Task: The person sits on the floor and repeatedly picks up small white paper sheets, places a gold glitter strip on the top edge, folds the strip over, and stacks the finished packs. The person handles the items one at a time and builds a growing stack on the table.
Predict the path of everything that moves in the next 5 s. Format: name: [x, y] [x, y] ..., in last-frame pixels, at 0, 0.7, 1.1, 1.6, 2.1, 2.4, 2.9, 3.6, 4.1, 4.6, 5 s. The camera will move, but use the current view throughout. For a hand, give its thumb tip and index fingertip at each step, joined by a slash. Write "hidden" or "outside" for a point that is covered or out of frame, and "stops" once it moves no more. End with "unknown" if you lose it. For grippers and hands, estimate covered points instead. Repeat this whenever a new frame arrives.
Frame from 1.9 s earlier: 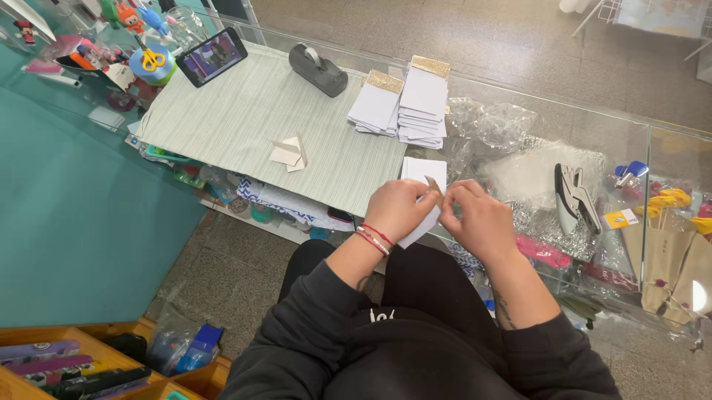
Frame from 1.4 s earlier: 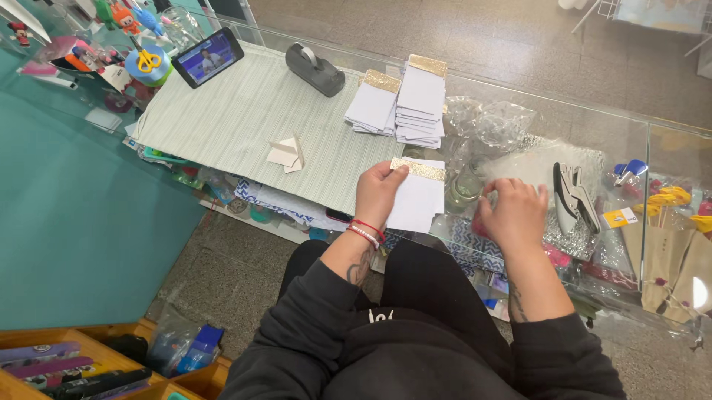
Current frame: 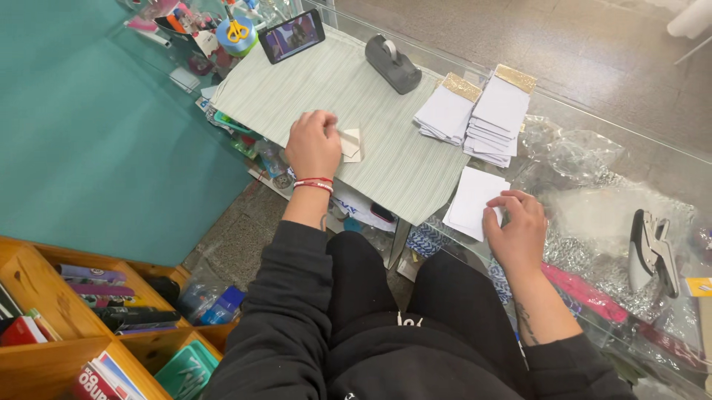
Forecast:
bunch of gold glitter strips: [349, 146] [353, 147] [358, 153] [367, 139] [365, 138] [361, 128] [362, 130] [357, 139] [353, 145] stops
white paper pack with gold glitter top: [448, 107] [448, 107] [448, 107] [448, 107] [448, 107] [448, 107] [448, 107] [448, 107] [457, 105] [432, 105] [480, 165]
left hand: [332, 128]/[334, 123] [339, 146]/[347, 147] [352, 142]/[360, 146] [351, 135]/[354, 133] [350, 138]/[351, 133] [353, 134]/[348, 123] [352, 133]/[352, 134] [380, 150]/[371, 144] [456, 137]/[437, 116] [430, 125]/[410, 119] [447, 171]/[468, 166]
right hand: [488, 212]/[491, 208] [492, 214]/[492, 211] [494, 214]/[493, 211] [493, 214]/[494, 210] [493, 214]/[494, 210] [494, 212]/[494, 209] [494, 212]/[494, 209] [493, 213]/[494, 210] [495, 214]/[494, 210] [493, 214]/[493, 210] [464, 217]/[521, 172]

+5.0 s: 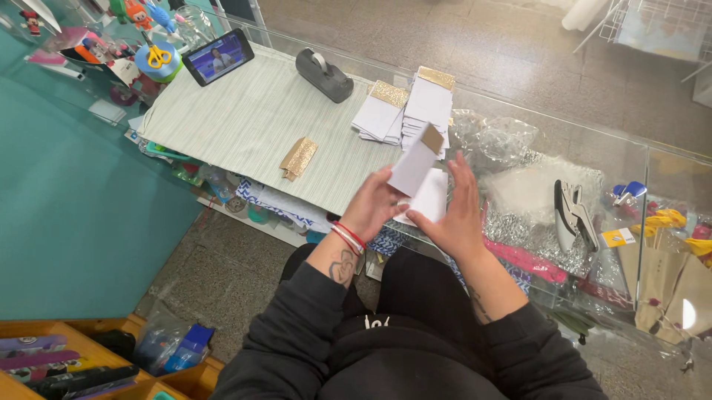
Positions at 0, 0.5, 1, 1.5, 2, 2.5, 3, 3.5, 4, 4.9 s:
white paper pack with gold glitter top: [415, 161] [435, 194] [427, 196] [381, 192] [373, 205] [394, 240] [405, 243] [395, 231] [376, 207] [390, 206]
loose white paper sheets: hidden hidden hidden hidden hidden [414, 223] [440, 200] [452, 182] [417, 193] [419, 176]
left hand: [387, 171]/[406, 163] [408, 189]/[432, 187] [419, 197]/[424, 189] [367, 187]/[368, 187] [353, 208]/[354, 207] [402, 213]/[404, 222] [409, 214]/[412, 223] [394, 210]/[395, 216] [375, 186]/[379, 193] [392, 193]/[401, 190]
right hand: [409, 212]/[451, 162] [412, 220]/[449, 159] [411, 216]/[433, 167] [365, 232]/[403, 156] [380, 196]/[389, 165] [401, 222]/[399, 204] [418, 208]/[429, 203] [438, 192]/[441, 193] [433, 192]/[415, 180] [396, 206]/[408, 174]

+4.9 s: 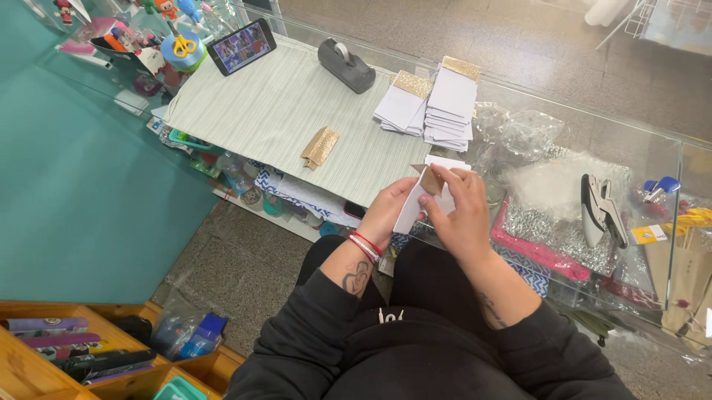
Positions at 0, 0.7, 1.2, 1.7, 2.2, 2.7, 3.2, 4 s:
white paper pack with gold glitter top: [416, 198] [419, 211] [420, 211] [420, 220] [417, 219] [414, 220] stops
left hand: [418, 186]/[426, 183] [412, 177]/[426, 191] [418, 187]/[425, 199] [413, 191]/[414, 203] [420, 194]/[420, 207] [417, 192]/[414, 207] [420, 194]/[416, 210] [425, 200]/[420, 211]
right hand: [421, 198]/[435, 165] [422, 205]/[436, 179] [427, 201]/[431, 182] [426, 204]/[428, 186] [433, 199]/[430, 195] [430, 199]/[429, 196] [433, 200]/[430, 199] [433, 203]/[436, 204]

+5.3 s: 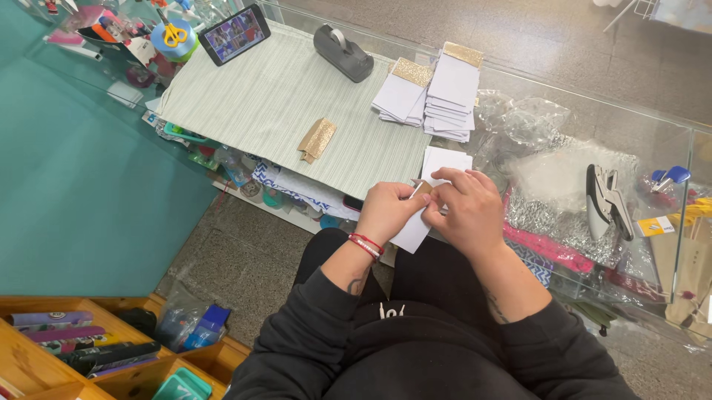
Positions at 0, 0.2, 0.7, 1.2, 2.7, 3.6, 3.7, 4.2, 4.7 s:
white paper pack with gold glitter top: [413, 222] [414, 223] [419, 216] [413, 198] hidden hidden hidden hidden hidden
white paper pack with gold glitter top: [402, 89] [402, 89] [402, 89] [402, 89] [402, 89] [398, 87] [391, 86] [378, 98] [381, 148]
left hand: [425, 199]/[420, 201] [427, 201]/[420, 200] [417, 191]/[414, 195] [404, 178]/[405, 177] [309, 143]/[303, 145] [399, 114]/[371, 75] [394, 111]/[361, 74] [360, 121]/[373, 119] [387, 177]/[366, 144]
right hand: [432, 198]/[438, 203] [431, 199]/[438, 206] [443, 191]/[445, 194] [475, 185]/[479, 175] [450, 188]/[452, 180] stops

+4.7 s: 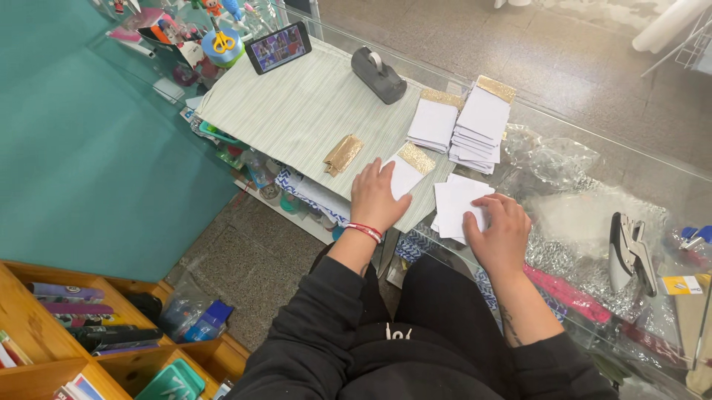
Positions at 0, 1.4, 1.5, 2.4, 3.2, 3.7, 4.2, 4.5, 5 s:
white paper pack with gold glitter top: [406, 170] [442, 183] [441, 184] [438, 189] [438, 191] [441, 193] [447, 204] [436, 214] [435, 233]
left hand: [408, 198]/[392, 164] [427, 178]/[445, 160] [426, 180]/[444, 161] [424, 184]/[441, 167] [425, 182]/[441, 170] [421, 184]/[440, 177] [430, 190]/[446, 179] [437, 202]/[444, 192] [439, 205]/[438, 219]
right hand: [468, 217]/[475, 207] [430, 219]/[449, 174] [431, 220]/[446, 177] [432, 234]/[441, 192] [435, 232]/[441, 192] [449, 217]/[452, 190] [462, 207]/[457, 197] [452, 215]/[450, 208] [452, 213]/[460, 219]

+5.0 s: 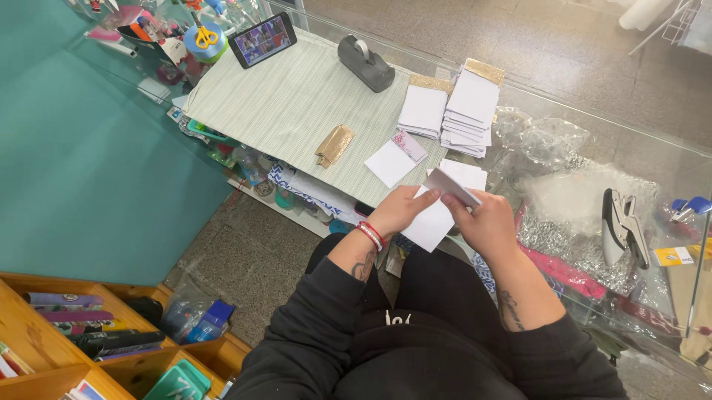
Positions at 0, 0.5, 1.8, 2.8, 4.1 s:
white paper pack with gold glitter top: [431, 220] [435, 220] [426, 203] [429, 205] [430, 208]
loose white paper sheets: [453, 188] [482, 168] [464, 170] stops
left hand: [433, 192]/[433, 205] [440, 199]/[441, 207] [432, 183]/[438, 195] [428, 183]/[430, 191] [437, 188]/[433, 198]
right hand: [447, 198]/[455, 204] [475, 174]/[466, 179] [437, 189]/[446, 166] [437, 192]/[445, 170] [448, 192]/[451, 193]

